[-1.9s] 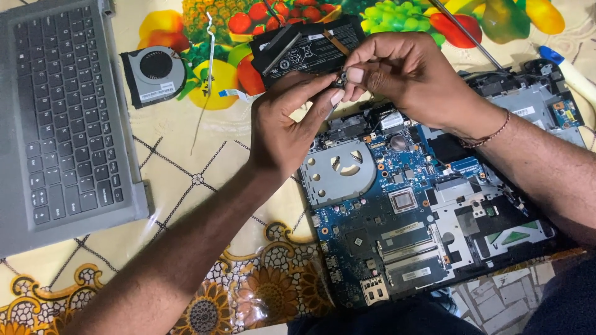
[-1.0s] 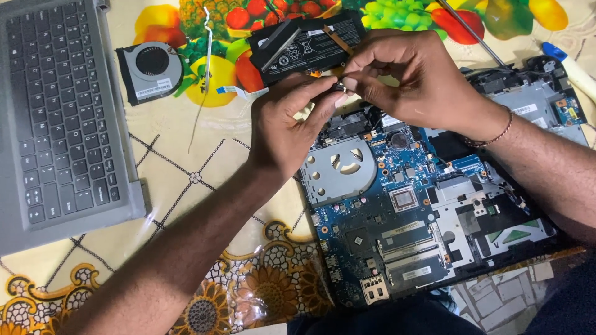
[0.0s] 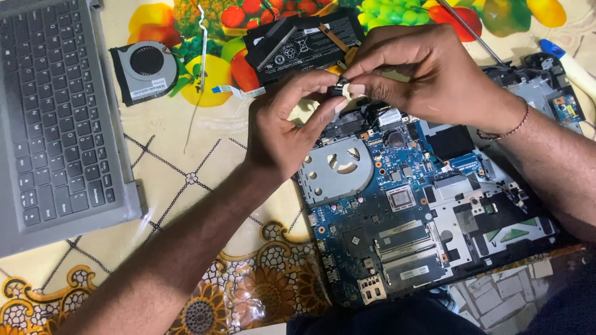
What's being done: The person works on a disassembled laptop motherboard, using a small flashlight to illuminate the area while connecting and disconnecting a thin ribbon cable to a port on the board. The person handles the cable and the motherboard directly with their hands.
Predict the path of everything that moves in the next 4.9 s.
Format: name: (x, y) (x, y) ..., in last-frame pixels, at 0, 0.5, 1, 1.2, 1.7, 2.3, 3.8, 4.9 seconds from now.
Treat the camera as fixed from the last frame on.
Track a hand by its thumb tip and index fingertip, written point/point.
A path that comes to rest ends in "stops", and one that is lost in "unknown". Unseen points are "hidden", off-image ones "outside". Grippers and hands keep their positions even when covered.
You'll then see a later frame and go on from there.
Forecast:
small black connector with sleeved cable: (336, 89) (337, 90) (338, 94) (340, 97) (346, 104) (340, 93) (344, 103) (346, 98)
left hand: (342, 105)/(333, 79) (342, 104)/(336, 80) (345, 109)/(336, 85) (345, 107)/(335, 90) (349, 117)/(343, 99) (341, 109)/(333, 89) (351, 116)/(332, 94) (349, 113)/(344, 85)
right hand: (354, 90)/(344, 77) (351, 84)/(345, 69) (350, 89)/(344, 82) (355, 98)/(346, 84) (356, 109)/(355, 105) (354, 99)/(341, 86) (367, 107)/(350, 106) (356, 97)/(350, 89)

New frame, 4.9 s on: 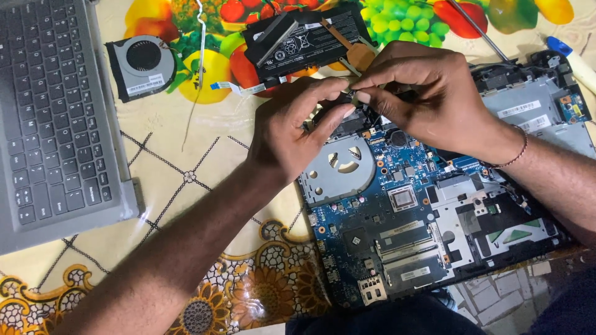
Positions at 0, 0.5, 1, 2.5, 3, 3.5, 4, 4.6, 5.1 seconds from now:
left hand: (349, 112)/(345, 84) (350, 118)/(346, 94) (343, 108)/(337, 82) (336, 100)/(338, 88) (341, 105)/(340, 96) (337, 107)/(340, 100) (338, 107)/(341, 95) (336, 107)/(340, 97) (336, 100)/(336, 85)

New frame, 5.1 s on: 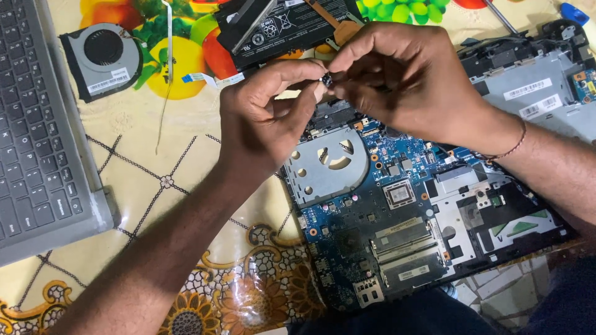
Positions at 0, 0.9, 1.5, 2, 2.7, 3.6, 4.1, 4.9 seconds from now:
left hand: (320, 90)/(320, 72) (320, 84)/(323, 65) (314, 80)/(318, 64) (316, 82)/(321, 68) (314, 78)/(322, 65) (338, 87)/(333, 49) (331, 88)/(330, 53) (336, 94)/(336, 59)
right hand: (337, 93)/(334, 69) (341, 70)/(334, 62) (333, 69)/(334, 65) (331, 77)/(335, 70) (328, 83)/(334, 65) (344, 84)/(338, 55) (345, 63)/(357, 61) (350, 64)/(352, 66)

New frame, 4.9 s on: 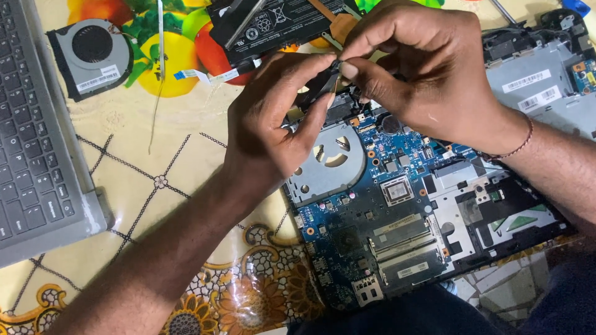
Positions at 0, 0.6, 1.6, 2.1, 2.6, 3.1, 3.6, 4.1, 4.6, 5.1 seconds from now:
small black connector with sleeved cable: (324, 78) (332, 85) (338, 87) stops
left hand: (330, 90)/(329, 54) (334, 100)/(331, 69) (334, 104)/(343, 69) (333, 105)/(341, 70) (332, 103)/(339, 71) (329, 105)/(341, 73) (334, 98)/(345, 71) (335, 97)/(344, 69) (335, 103)/(343, 73) (333, 103)/(341, 70)
right hand: (343, 59)/(345, 61) (354, 73)/(348, 66) (373, 68)/(359, 61) (367, 68)/(358, 66) (359, 80)/(353, 73) (363, 88)/(353, 75) (361, 74)/(357, 76) (361, 76)/(357, 73) (359, 85)/(355, 77) (360, 76)/(353, 76)

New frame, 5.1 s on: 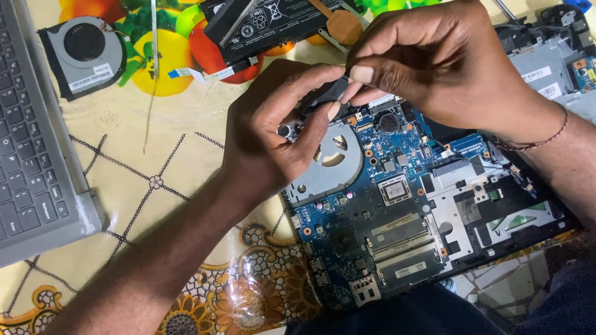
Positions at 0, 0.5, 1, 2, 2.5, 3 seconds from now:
small black connector with sleeved cable: (333, 90) (335, 90) (335, 91) (312, 78) (309, 75) (307, 80)
left hand: (329, 103)/(338, 69) (332, 104)/(340, 72) (333, 97)/(342, 73) (303, 71)/(309, 53) (301, 68)/(306, 54) (298, 66)/(303, 58)
right hand: (357, 75)/(350, 75) (364, 75)/(355, 70) (349, 84)/(349, 79) (337, 73)/(319, 72) (318, 63)/(310, 68) (312, 60)/(315, 64)

